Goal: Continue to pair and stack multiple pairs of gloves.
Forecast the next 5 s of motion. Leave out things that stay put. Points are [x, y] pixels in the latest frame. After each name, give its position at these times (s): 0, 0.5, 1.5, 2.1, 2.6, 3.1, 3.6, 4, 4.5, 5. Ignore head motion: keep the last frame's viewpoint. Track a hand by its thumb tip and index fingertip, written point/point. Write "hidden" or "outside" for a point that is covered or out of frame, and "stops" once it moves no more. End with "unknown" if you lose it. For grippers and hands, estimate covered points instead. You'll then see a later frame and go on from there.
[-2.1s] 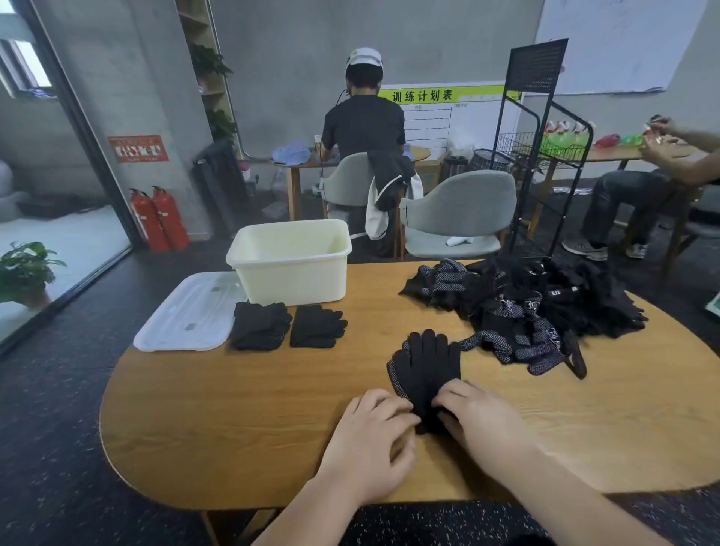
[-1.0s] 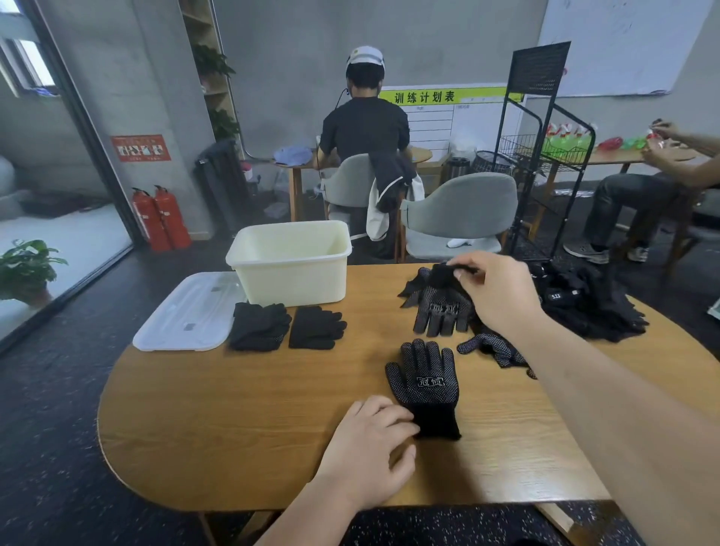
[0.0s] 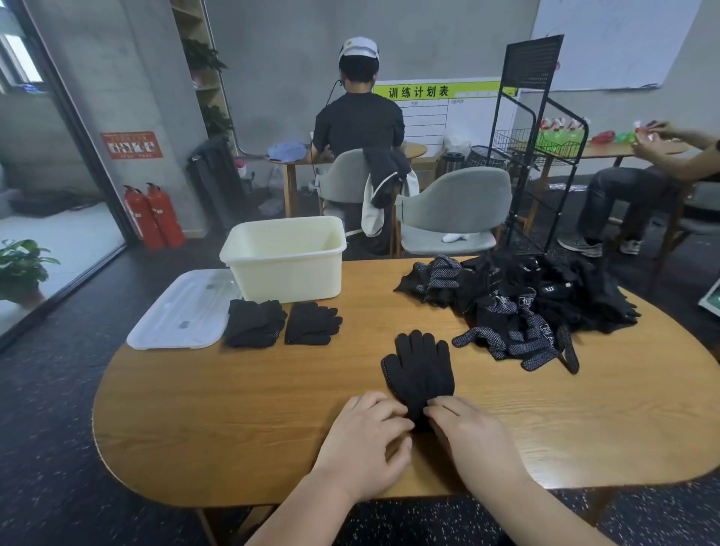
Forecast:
black dotted work glove: [420, 374] [417, 369] [393, 363] [396, 382] [397, 376] [405, 387] [410, 389] [403, 382] [415, 382] [334, 406]
black dotted work glove: hidden hidden hidden [379, 376] [383, 376] [393, 383] [403, 380] [394, 375] [408, 379] [307, 414]
left hand: [411, 436]/[415, 424] [414, 439]/[415, 410] [386, 410]/[389, 405] [385, 400]/[378, 372] [386, 421]/[398, 399] [388, 400]/[387, 377] [389, 404]/[395, 393] [393, 405]/[394, 384] [414, 428]/[410, 386] [325, 396]/[321, 393]
right hand: [443, 446]/[429, 420] [428, 405]/[423, 394] [382, 384]/[384, 343] [409, 440]/[406, 422] [418, 413]/[414, 404] [429, 403]/[429, 404] [425, 396]/[440, 389] [402, 408]/[406, 372] [438, 387]/[436, 362] [419, 398]/[417, 383]

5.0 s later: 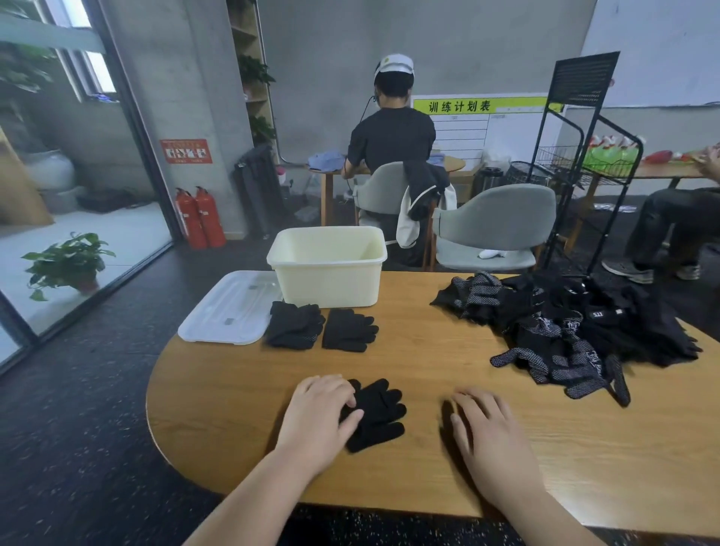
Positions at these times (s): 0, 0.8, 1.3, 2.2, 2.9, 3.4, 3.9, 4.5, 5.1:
black dotted work glove: [372, 413] [353, 394] [352, 320] [351, 318] [351, 324] stops
black dotted work glove: [370, 417] [352, 398] [350, 325] hidden hidden hidden hidden hidden hidden
black dotted work glove: [529, 360] [529, 360] [529, 360] [529, 360] [529, 360] [531, 357] [489, 378] [468, 392] [476, 394]
left hand: [362, 403]/[358, 400] [340, 374]/[337, 360] [336, 320]/[334, 300] [375, 345]/[352, 313] [443, 405]/[427, 368] [451, 409]/[431, 368] [447, 409]/[430, 371] [457, 426]/[459, 401] [461, 383]/[456, 380]
right hand: [457, 415]/[454, 399] [415, 395]/[421, 385] [413, 393]/[420, 387] [413, 396]/[420, 388] [477, 383]/[471, 367] [524, 386]/[540, 373] [500, 414]/[491, 376] [504, 427]/[483, 398] [505, 416]/[503, 393]

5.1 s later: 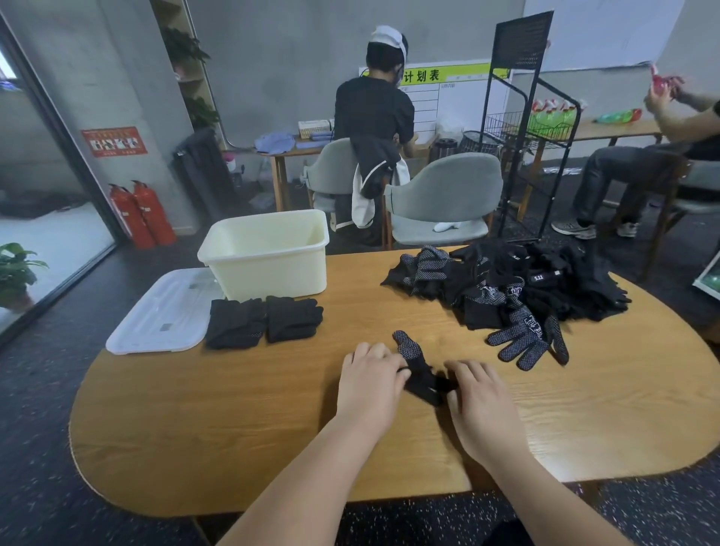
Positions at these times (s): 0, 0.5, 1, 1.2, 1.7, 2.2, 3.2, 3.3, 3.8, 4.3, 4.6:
black dotted work glove: [421, 373] [371, 315] [372, 351] [372, 350] [376, 351] [348, 364] stops
black dotted work glove: [523, 332] [523, 332] [523, 332] [523, 332] [523, 332] [492, 344] [420, 368] [416, 370] [432, 327] [414, 355] [426, 362]
left hand: [406, 363]/[404, 360] [360, 265]/[368, 268] [382, 374]/[383, 365] [399, 369]/[386, 337] [406, 386]/[391, 350] [393, 389]/[394, 383] [364, 400]/[368, 383] stops
right hand: [452, 389]/[450, 366] [453, 385]/[449, 366] [451, 387]/[446, 372] [451, 389]/[447, 376] [474, 367]/[494, 353] [463, 373]/[472, 363] [454, 379]/[455, 362] [446, 370]/[447, 353] [428, 269]/[436, 270] [411, 393]/[429, 400] [423, 391]/[425, 384]

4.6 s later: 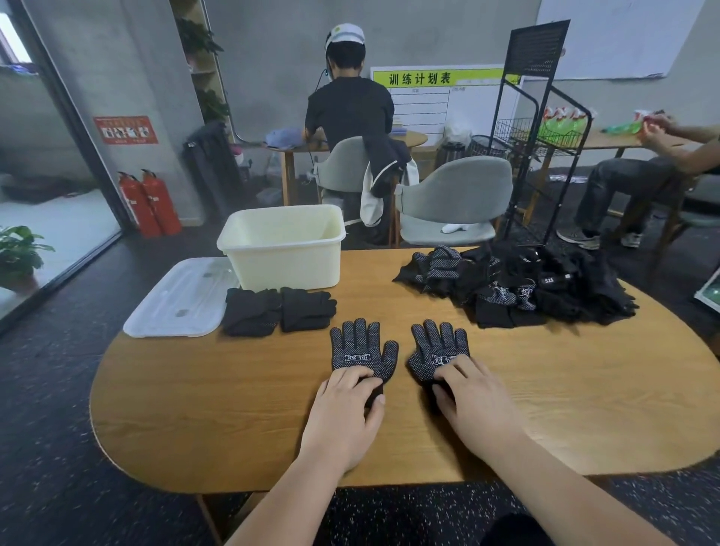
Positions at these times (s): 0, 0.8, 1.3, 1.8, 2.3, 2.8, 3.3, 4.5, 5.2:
black dotted work glove: [361, 357] [361, 357] [361, 357] [361, 357] [361, 357] [359, 358] [368, 362] [403, 380] [462, 310]
left hand: [379, 391]/[382, 374] [380, 391]/[382, 372] [381, 394]/[384, 378] [393, 396]/[384, 358] [397, 400]/[392, 362] [377, 395]/[381, 389] [389, 383]/[390, 383] [396, 394]/[388, 369] [415, 415]/[414, 382]
right hand: [437, 384]/[438, 378] [433, 373]/[437, 354] [412, 356]/[429, 328] [411, 356]/[423, 329] [413, 395]/[420, 365] [428, 405]/[428, 398] [418, 401]/[422, 391] [444, 379]/[440, 373] [475, 272]/[467, 246]

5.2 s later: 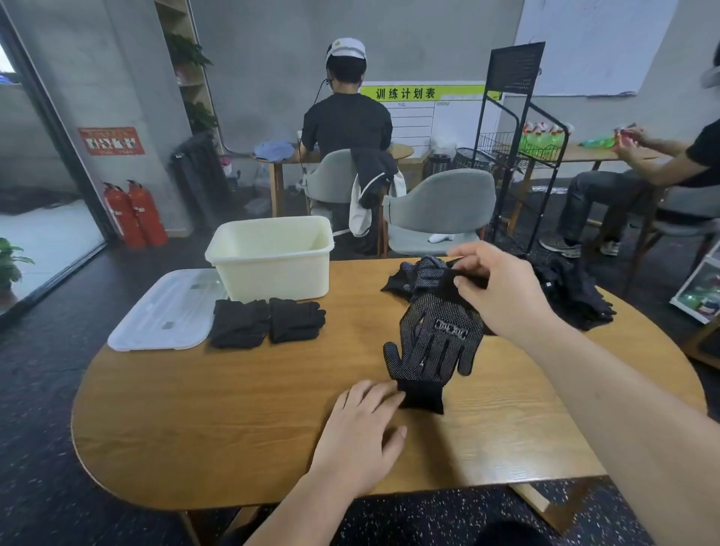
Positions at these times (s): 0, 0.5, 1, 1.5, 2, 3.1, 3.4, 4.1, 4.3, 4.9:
black dotted work glove: [448, 319] [424, 356] [421, 355] [422, 360] [420, 361] [408, 369] [407, 367] [393, 398] [395, 396] [394, 384]
black dotted work glove: [419, 375] [419, 375] hidden hidden hidden hidden hidden [386, 395] [389, 395] [389, 386]
left hand: [404, 423]/[402, 390] [410, 427]/[408, 393] [409, 426]/[407, 395] [408, 426]/[405, 401] [407, 425]/[406, 396] [408, 432]/[409, 412] [399, 415]/[395, 395] [377, 401]/[379, 386] [383, 405]/[379, 380] [382, 394]/[368, 362]
right hand: [459, 282]/[450, 256] [437, 397]/[420, 385] [432, 381]/[422, 371] [436, 413]/[423, 396] [428, 407]/[416, 398] [393, 353]/[402, 329] [383, 352]/[397, 325] [403, 381]/[406, 360] [407, 398]/[411, 366] [399, 417]/[400, 395]

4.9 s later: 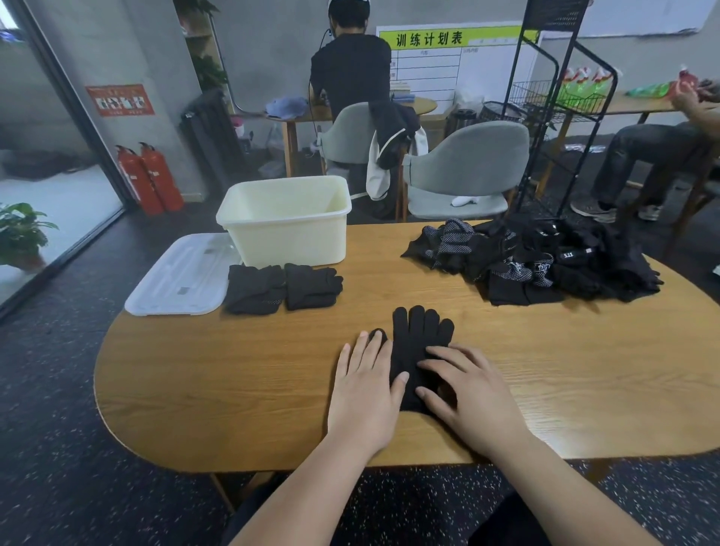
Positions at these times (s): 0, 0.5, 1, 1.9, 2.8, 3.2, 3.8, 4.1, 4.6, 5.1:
black dotted work glove: [415, 355] [412, 354] [415, 346] [418, 358] [428, 350] [418, 350] [363, 354] [337, 353] [336, 355] [335, 323]
black dotted work glove: [415, 361] [412, 361] [416, 362] [418, 365] [431, 356] [420, 356] [361, 357] [335, 357] [331, 357] [332, 325]
left hand: [403, 365]/[388, 332] [387, 366]/[392, 347] [397, 372]/[404, 359] [388, 365]/[397, 354] [434, 393]/[423, 350] [420, 386]/[418, 358] [344, 360]/[352, 354] [315, 360]/[321, 352] [312, 347]/[295, 332] [317, 303]/[319, 292]
right hand: [421, 389]/[422, 366] [420, 404]/[423, 394] [433, 384]/[435, 361] [438, 367]/[448, 361] [454, 364]/[453, 339] [460, 360]/[455, 342] [441, 365]/[433, 342] [400, 352]/[392, 331] [379, 344]/[378, 330] [384, 340]/[379, 331]

